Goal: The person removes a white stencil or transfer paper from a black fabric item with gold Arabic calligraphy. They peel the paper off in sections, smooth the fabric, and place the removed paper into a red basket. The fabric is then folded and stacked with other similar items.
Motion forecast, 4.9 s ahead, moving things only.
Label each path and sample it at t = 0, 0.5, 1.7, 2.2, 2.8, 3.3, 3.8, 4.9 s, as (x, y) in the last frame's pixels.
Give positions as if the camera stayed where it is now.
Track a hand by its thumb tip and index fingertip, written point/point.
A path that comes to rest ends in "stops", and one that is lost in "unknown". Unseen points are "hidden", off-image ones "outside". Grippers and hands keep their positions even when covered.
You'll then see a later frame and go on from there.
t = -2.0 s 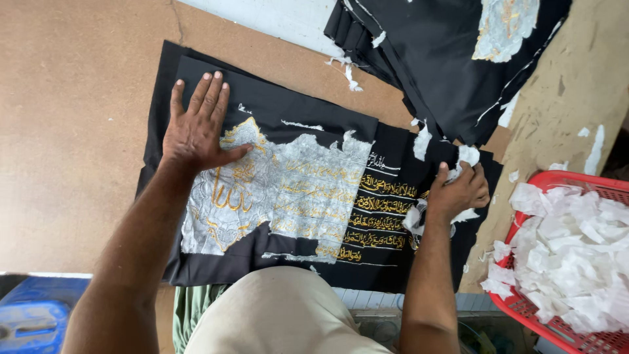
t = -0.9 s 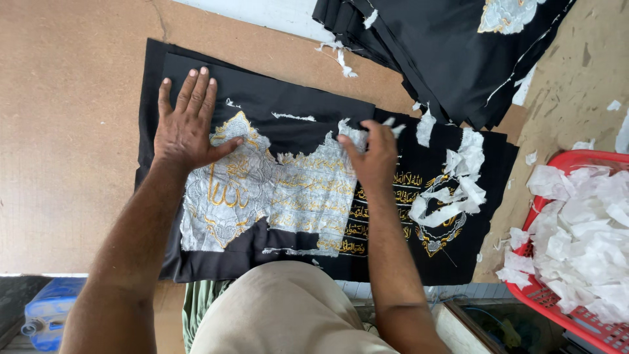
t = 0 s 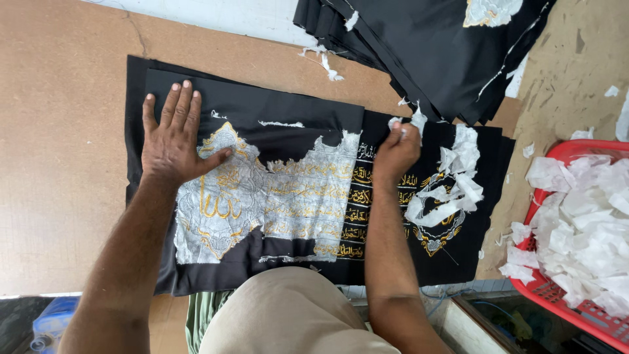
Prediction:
bunch of torn white paper scraps: (454, 179) (454, 179) (454, 179) (454, 179) (454, 179) (454, 179) (465, 166) hidden
left hand: (231, 154)/(196, 93) (232, 156)/(192, 92) (232, 157)/(191, 94) (233, 156)/(193, 91) (231, 152)/(194, 91) (240, 153)/(199, 92) (237, 152)/(199, 90) (194, 248)/(160, 220)
right hand: (397, 118)/(397, 126) (290, 120)/(303, 125) (323, 92)/(327, 98) (271, 122)/(286, 113) (388, 144)/(397, 131) (415, 139)/(432, 131) (457, 182)/(471, 180) (404, 242)/(437, 236)

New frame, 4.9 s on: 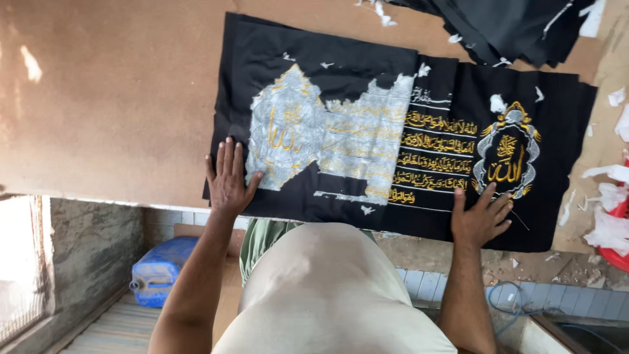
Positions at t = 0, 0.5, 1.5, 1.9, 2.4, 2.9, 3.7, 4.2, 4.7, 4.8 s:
small torn piece of white backing paper: (257, 177) (257, 177) (251, 168) (244, 164) (237, 167) (252, 162) (262, 148) (370, 166) hidden hidden
left hand: (262, 172)/(238, 145) (245, 200)/(230, 164) (240, 206)/(237, 192) (239, 206)/(235, 192) (237, 208)/(236, 189) (238, 208)/(237, 190) (242, 205)/(238, 190) (250, 196)/(247, 162) (252, 182)/(236, 145) (251, 182)/(235, 144)
right hand: (460, 189)/(499, 185) (251, 197)/(256, 174) (248, 171)/(249, 168) (231, 171)/(237, 167) (226, 184)/(223, 173) (247, 164)/(249, 167) (251, 145)/(255, 129) (362, 158)/(367, 166) (240, 154)/(250, 138) (238, 146)/(246, 139)

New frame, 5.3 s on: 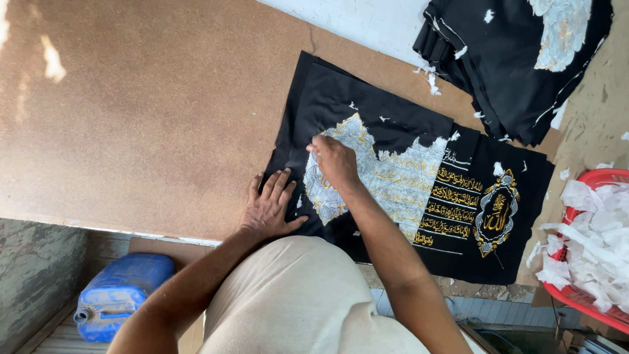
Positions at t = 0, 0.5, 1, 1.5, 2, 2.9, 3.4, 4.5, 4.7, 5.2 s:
left hand: (305, 219)/(290, 181) (303, 222)/(289, 178) (310, 226)/(291, 179) (355, 247)/(362, 209) (367, 248)/(359, 205) (369, 250)/(362, 207) (369, 252)/(361, 206) (366, 258)/(385, 238) stops
right hand: (311, 139)/(321, 135) (294, 209)/(302, 196) (400, 207)/(402, 208) (396, 252)/(408, 253) (395, 252)/(402, 246) (381, 247)/(386, 245) (418, 246)/(421, 249) (387, 245)/(395, 245) (397, 241)/(401, 243) (389, 245)/(397, 245)

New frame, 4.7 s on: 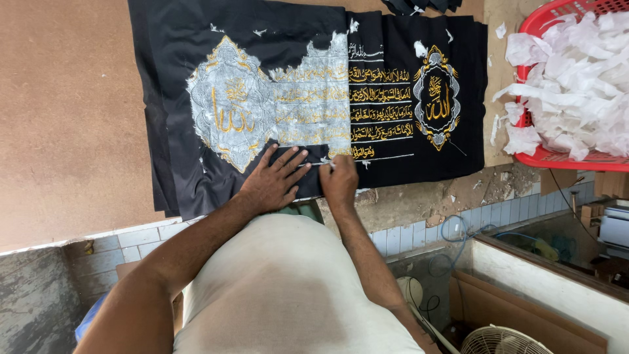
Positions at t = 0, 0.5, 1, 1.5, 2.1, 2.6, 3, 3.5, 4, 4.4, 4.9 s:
left hand: (297, 189)/(308, 165) (298, 190)/(308, 164) (298, 190)/(308, 164) (297, 190)/(307, 165) (298, 189)/(308, 164) (298, 189)/(307, 165) (298, 189)/(308, 164) (299, 188)/(310, 164) (291, 170)/(292, 146) (280, 146)/(258, 115) (284, 140)/(251, 124)
right hand: (331, 163)/(335, 163) (317, 168)/(325, 165) (385, 158)/(388, 158) (382, 158)/(386, 160) (344, 163)/(350, 160) (419, 175)/(423, 178) (399, 167)/(402, 170) (353, 182)/(354, 191) (394, 213)/(395, 220) (530, 141)/(532, 137) (454, 56)/(481, 36)

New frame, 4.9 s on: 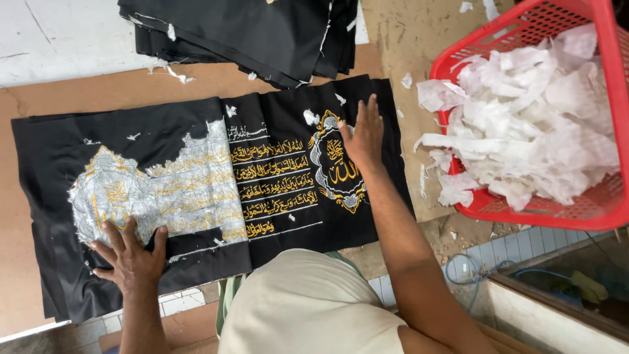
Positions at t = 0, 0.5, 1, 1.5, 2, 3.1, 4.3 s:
black fabric panels with gold calligraphy: (216, 189) (216, 189) (216, 189) (216, 189) (228, 181) (219, 190) (226, 185)
left hand: (163, 232)/(131, 220) (169, 230)/(133, 219) (168, 230)/(131, 219) (95, 254)/(58, 258) (47, 281)/(44, 286) (23, 280)/(28, 272) (55, 278)/(49, 281)
right hand: (340, 122)/(363, 99) (350, 106)/(377, 87) (314, 106)/(317, 101) (458, 133)/(504, 123) (283, 214)/(288, 204) (33, 322)/(35, 314) (395, 210)/(410, 210)

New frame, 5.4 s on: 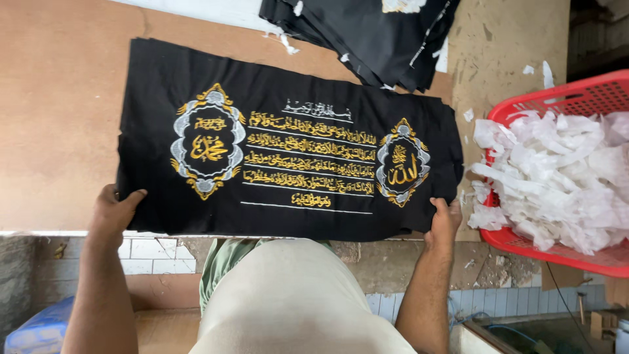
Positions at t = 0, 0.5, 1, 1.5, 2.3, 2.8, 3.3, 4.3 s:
black fabric panels with gold calligraphy: (295, 152) (237, 133) (233, 137) (241, 99) (298, 118) (347, 66) outside outside
left hand: (144, 191)/(130, 190) (121, 191)/(132, 183) (124, 189)/(134, 190) outside/(38, 74) (85, 30)/(104, 34) outside unknown
right hand: (434, 197)/(440, 189) (168, 178)/(175, 144) (284, 181)/(312, 172) (360, 134)/(349, 122) (436, 183)/(424, 177) (531, 102)/(519, 87) (552, 7)/outside (414, 37)/(418, 37)

